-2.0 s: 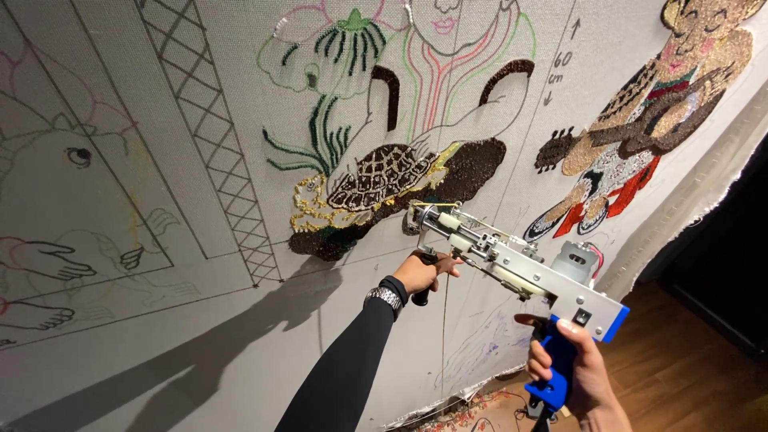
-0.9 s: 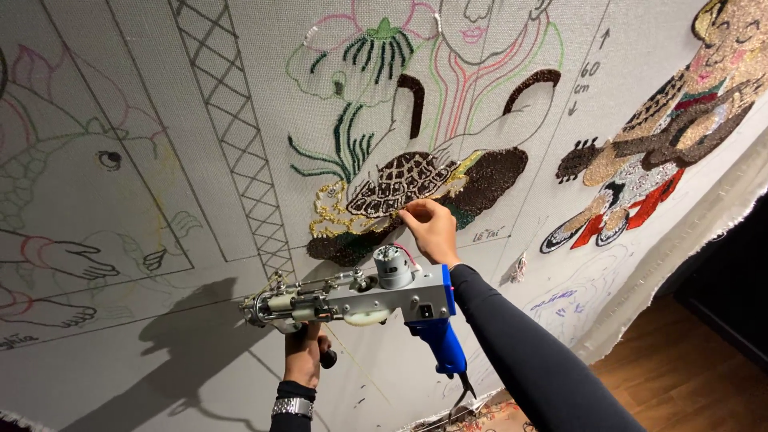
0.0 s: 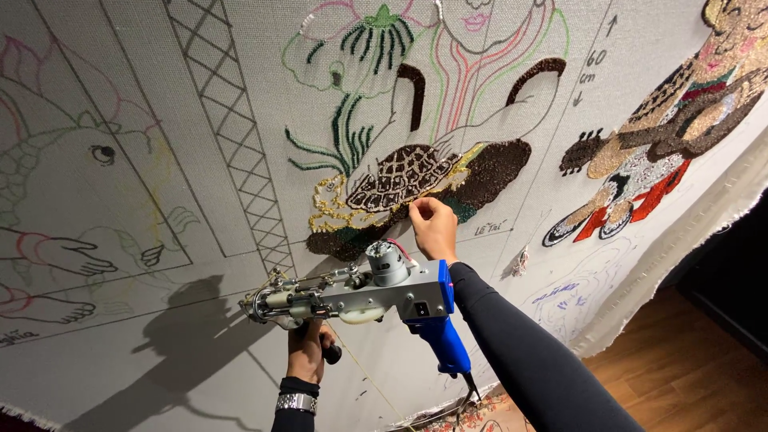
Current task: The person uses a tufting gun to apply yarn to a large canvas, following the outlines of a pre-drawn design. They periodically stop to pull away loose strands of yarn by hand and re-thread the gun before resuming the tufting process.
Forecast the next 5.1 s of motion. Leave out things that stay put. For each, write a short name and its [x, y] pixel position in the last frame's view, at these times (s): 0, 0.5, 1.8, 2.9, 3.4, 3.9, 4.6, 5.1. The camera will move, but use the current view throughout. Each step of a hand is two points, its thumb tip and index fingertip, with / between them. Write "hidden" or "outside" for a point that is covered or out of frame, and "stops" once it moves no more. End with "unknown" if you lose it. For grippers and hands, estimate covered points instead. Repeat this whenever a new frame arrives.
silver tufting gun with blue handle: [366, 298] [372, 297] [498, 273] [535, 267] [528, 261] [508, 257] [475, 255] [484, 266]
left hand: [319, 312]/[320, 318] [324, 314]/[325, 316] [425, 276]/[432, 275] [449, 278]/[450, 285] [446, 274]/[447, 282] [448, 253]/[441, 265] [407, 244]/[387, 241] [391, 243]/[380, 243]
right hand: [412, 204]/[415, 206] [408, 213]/[414, 210] [546, 314]/[525, 322] [565, 312]/[535, 323] [558, 307]/[529, 317] [518, 301]/[503, 312] [474, 317]/[482, 309] [488, 306]/[465, 315]

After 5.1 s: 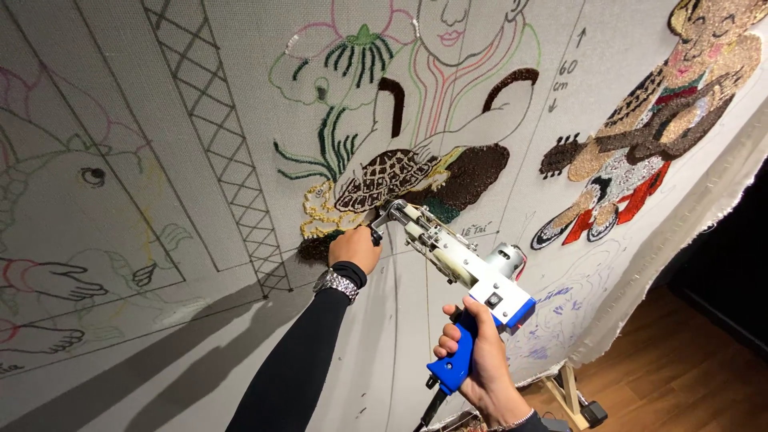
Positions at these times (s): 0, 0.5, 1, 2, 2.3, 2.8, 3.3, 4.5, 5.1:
silver tufting gun with blue handle: [466, 264] [465, 263] [463, 258] [469, 258] [469, 257] [474, 260] [526, 268] [533, 275] [545, 275]
left hand: [379, 247]/[368, 247] [378, 248]/[368, 247] [379, 244]/[370, 243] [384, 243]/[375, 244] [388, 243]/[376, 243] [391, 243]/[381, 245] [458, 262]/[460, 264] [464, 269]/[461, 276] [454, 282]/[441, 261]
right hand: [468, 301]/[448, 310] [468, 296]/[448, 308] [467, 291]/[450, 307] [467, 293]/[450, 308] [467, 297]/[450, 310] [473, 302]/[450, 307] [554, 316]/[513, 316] [571, 327]/[537, 325] [580, 330]/[541, 320]

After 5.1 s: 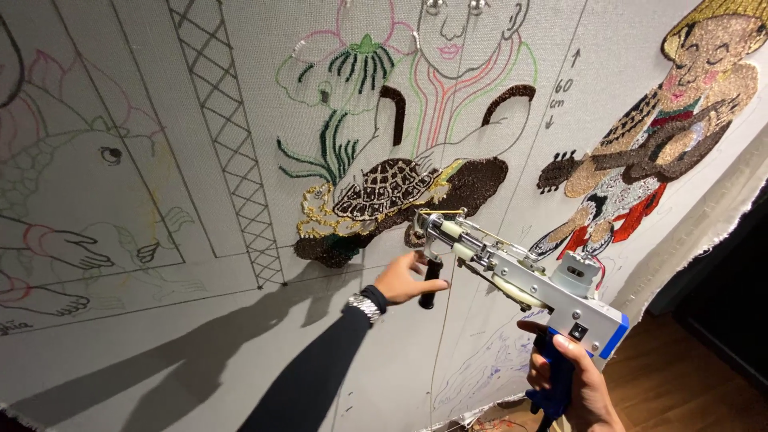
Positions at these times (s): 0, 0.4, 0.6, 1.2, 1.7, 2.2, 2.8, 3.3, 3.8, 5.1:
silver tufting gun with blue handle: [528, 283] [541, 284] [545, 289] [543, 281] [538, 276] [527, 277] [523, 272] [520, 270] [511, 262] [474, 256]
left hand: [442, 285]/[431, 264] [393, 215]/[389, 215] [391, 212]/[388, 214] [401, 223]/[394, 225] [393, 212]/[390, 219] [430, 265]/[426, 260] [461, 263]/[453, 267] [459, 268]/[451, 274] [454, 257]/[446, 266] [397, 241]/[388, 241]
right hand: [557, 338]/[522, 327] [567, 341]/[532, 329] [573, 347]/[536, 331] [568, 337]/[531, 327] [562, 332]/[526, 323] [553, 329]/[519, 318] [547, 322]/[513, 313] [544, 318]/[509, 312] [528, 306]/[497, 302] [481, 290]/[458, 301]

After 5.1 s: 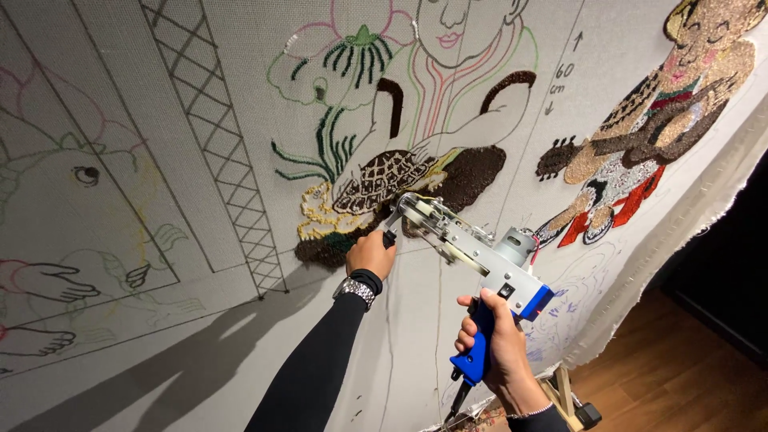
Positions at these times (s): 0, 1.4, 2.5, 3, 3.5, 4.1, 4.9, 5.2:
silver tufting gun with blue handle: [475, 254] [525, 272] [539, 273] [532, 269] [527, 271] [525, 273] [511, 264] [506, 261]
left hand: [394, 243]/[384, 244] [460, 262]/[459, 270] [398, 203]/[399, 209] [407, 227]/[403, 231] [401, 207]/[400, 211] [432, 271]/[425, 252] [452, 263]/[445, 271] [450, 262]/[439, 268]
right hand: [486, 292]/[463, 304] [558, 320]/[528, 329] [572, 328]/[530, 322] [565, 320]/[522, 317] [559, 322]/[517, 316] [562, 323]/[517, 319] [545, 315]/[502, 314] [538, 309]/[497, 311]

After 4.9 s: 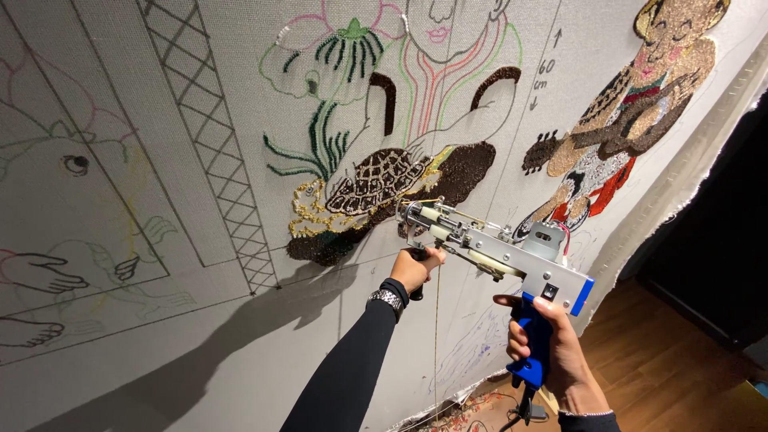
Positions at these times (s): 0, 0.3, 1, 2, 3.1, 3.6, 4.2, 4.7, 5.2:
silver tufting gun with blue handle: [504, 253] [499, 250] [462, 238] [455, 235] [459, 236] [461, 236] stops
left hand: [445, 255]/[439, 263] [443, 254]/[433, 260] [415, 236]/[408, 251] [388, 229]/[379, 235] [388, 227]/[380, 233] [390, 227]/[382, 233] stops
right hand: [539, 299]/[497, 301] [532, 294]/[492, 298] [478, 281]/[459, 283] [464, 273]/[445, 285] [468, 272]/[448, 286] [471, 273]/[449, 287] [473, 275]/[451, 289] stops

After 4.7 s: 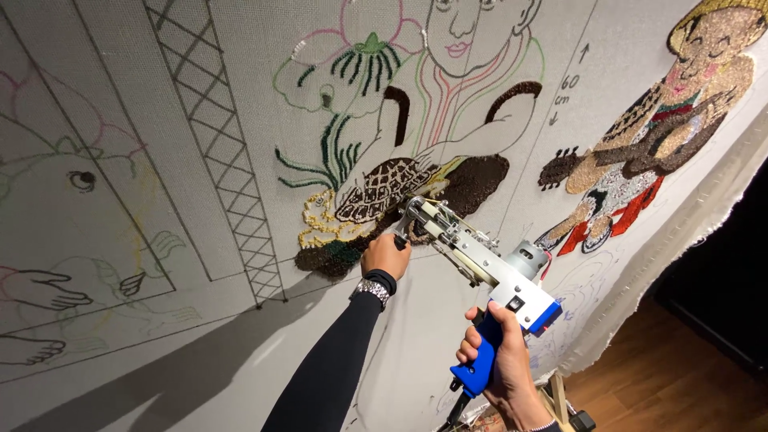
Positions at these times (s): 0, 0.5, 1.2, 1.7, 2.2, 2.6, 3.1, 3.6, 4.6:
silver tufting gun with blue handle: [484, 260] [483, 262] [548, 281] [577, 288] [571, 293] [548, 289] [528, 286] [520, 275] [474, 258]
left hand: [407, 243]/[401, 250] [408, 246]/[401, 254] [473, 271]/[478, 270] [457, 246]/[456, 245] [409, 219]/[415, 220] [445, 309]/[437, 276] [464, 281]/[458, 277] [458, 279]/[452, 283] [427, 259]/[418, 260]
right hand: [494, 306]/[470, 316] [497, 307]/[466, 313] [584, 336]/[533, 330] [616, 346]/[561, 335] [608, 351]/[557, 342] [587, 349]/[538, 340] [567, 344]/[519, 336] [558, 327]/[510, 324] [488, 311]/[475, 308]

